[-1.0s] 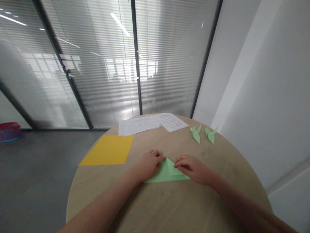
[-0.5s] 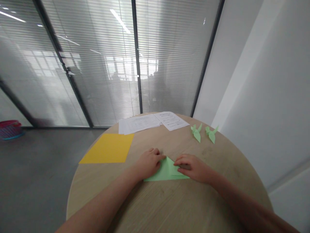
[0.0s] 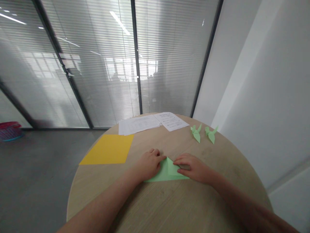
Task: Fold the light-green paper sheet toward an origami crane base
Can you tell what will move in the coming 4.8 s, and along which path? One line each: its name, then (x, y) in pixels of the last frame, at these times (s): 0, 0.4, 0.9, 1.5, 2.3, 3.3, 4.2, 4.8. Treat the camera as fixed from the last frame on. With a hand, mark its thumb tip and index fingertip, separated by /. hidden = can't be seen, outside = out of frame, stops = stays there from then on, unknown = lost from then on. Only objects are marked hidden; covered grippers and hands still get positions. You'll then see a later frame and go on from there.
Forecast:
left hand: (159, 163)/(167, 158) (159, 162)/(166, 159) (158, 162)/(166, 159) (159, 161)/(167, 159) (163, 172)/(168, 166) (167, 175)/(168, 169) (167, 178)/(168, 169) (167, 178)/(169, 167)
right hand: (177, 171)/(173, 166) (177, 171)/(173, 167) (178, 172)/(173, 168) (177, 174)/(172, 170) (180, 179)/(173, 176) (183, 184)/(173, 177) stops

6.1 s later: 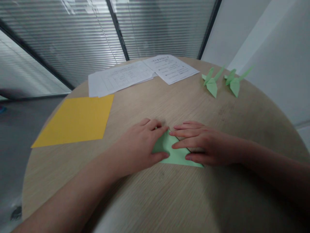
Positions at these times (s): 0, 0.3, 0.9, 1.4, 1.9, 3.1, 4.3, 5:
left hand: (165, 153)/(169, 132) (165, 153)/(168, 131) (164, 151)/(170, 131) (167, 149)/(172, 130) (168, 149)/(172, 129) (165, 148)/(170, 131) (168, 149)/(171, 132) (173, 150)/(173, 132)
right hand: (186, 158)/(173, 150) (186, 158)/(173, 150) (186, 159)/(172, 150) (192, 164)/(175, 149) (196, 160)/(177, 149) (195, 159)/(176, 147) (199, 161)/(177, 147) (193, 159)/(175, 143)

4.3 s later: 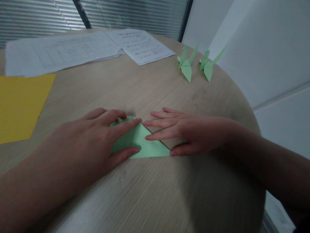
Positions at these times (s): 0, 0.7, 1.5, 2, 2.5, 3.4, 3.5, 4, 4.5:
light-green paper sheet: (133, 138) (135, 140) (131, 143) (131, 143) (132, 142) (132, 143) (133, 143) (138, 142) (140, 143)
left hand: (134, 145)/(140, 124) (140, 146)/(142, 124) (134, 150)/(137, 123) (134, 150)/(135, 122) (131, 146)/(139, 126) (132, 148)/(140, 124) (132, 148)/(140, 125) (133, 145)/(145, 133) (138, 151)/(145, 130)
right hand: (170, 153)/(145, 142) (164, 152)/(143, 137) (167, 150)/(144, 137) (169, 148)/(145, 140) (161, 143)/(144, 133) (163, 150)/(142, 133) (163, 150)/(143, 135) (164, 148)/(144, 137) (165, 148)/(144, 138)

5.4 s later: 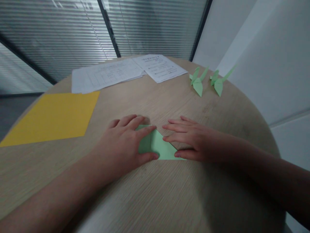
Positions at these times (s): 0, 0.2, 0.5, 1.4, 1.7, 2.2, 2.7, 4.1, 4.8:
light-green paper sheet: (150, 144) (148, 142) (148, 147) (152, 144) (153, 144) (152, 143) (153, 145) (156, 146) (156, 145)
left hand: (155, 153)/(155, 128) (155, 152)/(147, 122) (145, 138)/(152, 132) (153, 148)/(158, 138) (152, 148)/(158, 138) (152, 148)/(158, 137) (152, 147)/(158, 138) (153, 148)/(158, 140) (153, 149)/(158, 140)
right hand: (176, 154)/(163, 141) (175, 154)/(163, 142) (175, 154)/(162, 141) (180, 155)/(162, 139) (183, 159)/(162, 139) (187, 149)/(167, 141) (181, 154)/(172, 148) (167, 138)/(162, 138) (191, 152)/(195, 162)

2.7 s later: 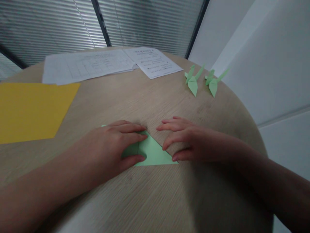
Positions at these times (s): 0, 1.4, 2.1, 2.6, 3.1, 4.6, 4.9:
light-green paper sheet: (142, 149) (146, 150) (146, 149) (144, 148) (137, 148) (119, 188) (113, 197)
left hand: (140, 152)/(148, 141) (142, 153)/(149, 143) (142, 154)/(148, 144) (145, 154)/(151, 131) (145, 153)/(140, 130) (130, 149)/(137, 151) (136, 157)/(140, 160)
right hand: (172, 159)/(163, 152) (158, 142)/(152, 141) (183, 157)/(187, 169) (180, 135)/(168, 126) (157, 149)/(153, 132) (155, 154)/(169, 161) (155, 157)/(169, 162)

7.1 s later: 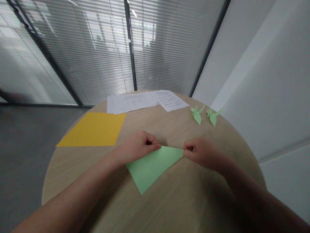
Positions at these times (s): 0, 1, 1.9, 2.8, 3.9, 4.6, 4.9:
light-green paper sheet: (150, 164) (154, 153) (156, 153) (153, 173) (172, 135) (173, 139) (169, 151)
left hand: (160, 146)/(155, 154) (161, 138)/(154, 146) (162, 139)/(155, 148) (168, 145)/(161, 153) (160, 127)/(165, 136) (165, 142)/(160, 146) (163, 146)/(160, 144)
right hand: (186, 151)/(191, 157) (179, 135)/(180, 153) (182, 131)/(184, 141) (172, 138)/(176, 147) (179, 148)/(178, 151) (186, 134)/(189, 120) (177, 140)/(179, 137)

